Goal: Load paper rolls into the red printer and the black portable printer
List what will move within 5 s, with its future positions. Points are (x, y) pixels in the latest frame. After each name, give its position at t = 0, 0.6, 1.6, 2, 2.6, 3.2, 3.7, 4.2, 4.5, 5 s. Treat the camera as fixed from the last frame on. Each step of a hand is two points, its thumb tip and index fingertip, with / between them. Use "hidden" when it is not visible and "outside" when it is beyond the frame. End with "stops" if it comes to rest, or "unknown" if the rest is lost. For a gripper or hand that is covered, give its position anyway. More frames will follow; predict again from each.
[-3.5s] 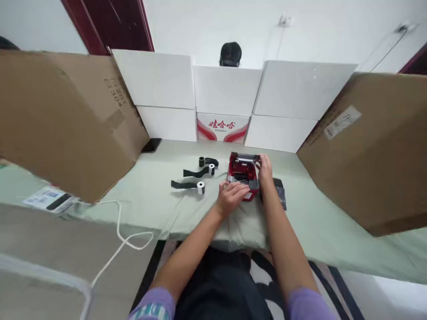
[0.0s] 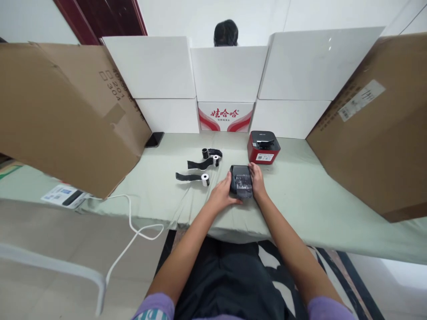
left hand: (242, 204)/(231, 171) (234, 195)/(233, 172) stops

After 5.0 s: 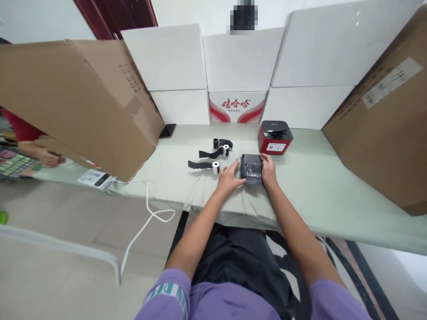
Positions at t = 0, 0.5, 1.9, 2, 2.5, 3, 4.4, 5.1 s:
black portable printer: (252, 169) (252, 170) (252, 169) (252, 169) (252, 168) (252, 168) (249, 159) (254, 160)
white paper roll with black tail: hidden hidden hidden hidden (251, 161) (250, 160) (207, 148) (203, 159)
right hand: (262, 162)/(260, 155) (263, 159)/(259, 154) (270, 158)/(266, 158) (271, 158)/(266, 158) (263, 157)/(260, 153) (254, 161)/(254, 160) (210, 148)/(201, 147) (217, 167)/(219, 165)

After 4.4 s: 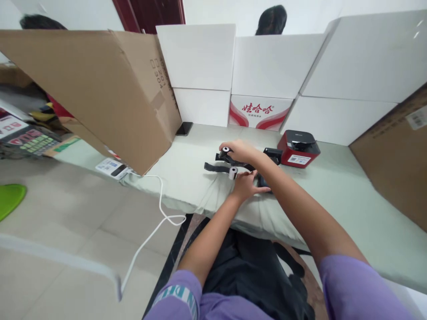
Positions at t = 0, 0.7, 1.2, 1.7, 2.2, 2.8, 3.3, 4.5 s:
black portable printer: (268, 169) (273, 170) (271, 173) (269, 176) stops
white paper roll with black tail: (233, 173) (233, 173) (231, 173) (267, 167) (275, 163) (269, 170) (270, 170) hidden
white paper roll with black tail: (226, 152) (220, 162) stops
left hand: (269, 189)/(258, 174) (260, 183)/(258, 167) unknown
right hand: (230, 152)/(220, 150) (234, 172)/(236, 170) (230, 177)/(230, 173) (267, 170)/(274, 158) (274, 164)/(275, 156) (268, 169)/(265, 168) (271, 158)/(271, 147) (272, 178)/(277, 167)

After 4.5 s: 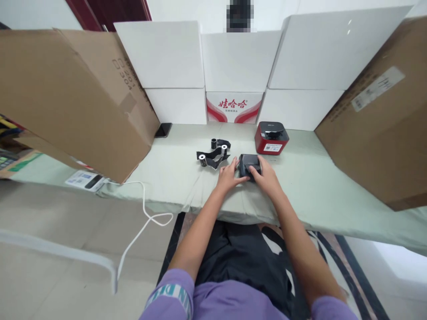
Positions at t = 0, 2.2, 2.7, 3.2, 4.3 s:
red printer with black lid: (271, 139) (265, 139) (254, 159) stops
black portable printer: (250, 167) (292, 168) stops
white paper roll with black tail: hidden hidden hidden (252, 157) (218, 144)
left hand: (249, 178)/(238, 156) (253, 139)/(252, 138) (240, 158)/(240, 154) (243, 158)/(240, 155) (220, 150)/(216, 137)
right hand: (251, 168)/(255, 157) (278, 133)/(269, 138) (271, 154)/(261, 158) (275, 163)/(264, 161) (275, 162)/(264, 163)

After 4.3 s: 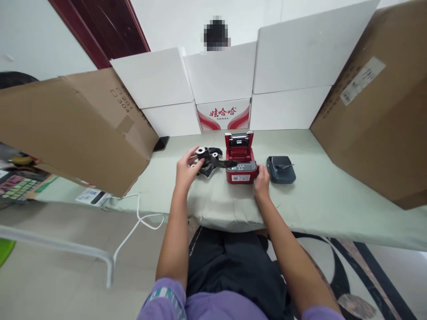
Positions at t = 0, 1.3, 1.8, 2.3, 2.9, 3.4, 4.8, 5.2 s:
red printer with black lid: (240, 165) (240, 165) (242, 165) (241, 165) (240, 166) (241, 165) (241, 162) (253, 138)
white paper roll with black tail: (215, 157) (212, 144) (234, 145) (240, 158) (240, 160) (240, 165) hidden hidden
white paper roll with black tail: (202, 153) hidden (188, 179) stops
left hand: (204, 159)/(200, 146) (213, 147)/(218, 142) (230, 147)/(228, 142) (236, 161)/(237, 157) (236, 162)/(242, 158) (237, 141)/(240, 138) (242, 171)/(227, 152) (255, 146)/(238, 126)
right hand: (262, 165)/(253, 167) (262, 164)/(253, 167) (261, 164)/(254, 168) (261, 165)/(254, 168) (261, 165)/(253, 168) (261, 164)/(253, 167) (239, 176)/(251, 159) (254, 150)/(260, 136)

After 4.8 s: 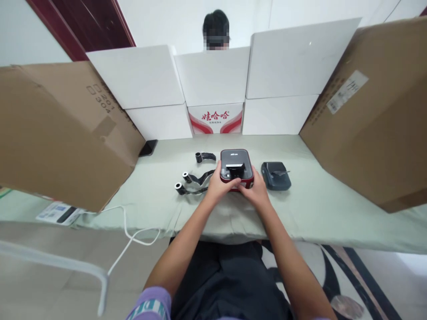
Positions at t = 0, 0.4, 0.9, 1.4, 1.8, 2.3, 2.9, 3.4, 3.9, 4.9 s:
red printer with black lid: (236, 168) (248, 143) (256, 146) stops
black portable printer: (276, 176) (276, 176) (276, 176) (248, 178) (234, 182) (236, 183) stops
left hand: (238, 179)/(222, 158) (250, 152)/(233, 131) (255, 162)/(243, 148) (237, 192)/(239, 175) (226, 197)/(225, 178) (220, 194)/(226, 180) stops
right hand: (235, 184)/(246, 165) (250, 156)/(255, 141) (277, 151)/(277, 152) (258, 165)/(253, 164) (248, 173)/(242, 170) (251, 171)/(247, 168) (253, 173)/(249, 172) (250, 169)/(241, 168) (232, 179)/(237, 172) (237, 178)/(240, 173)

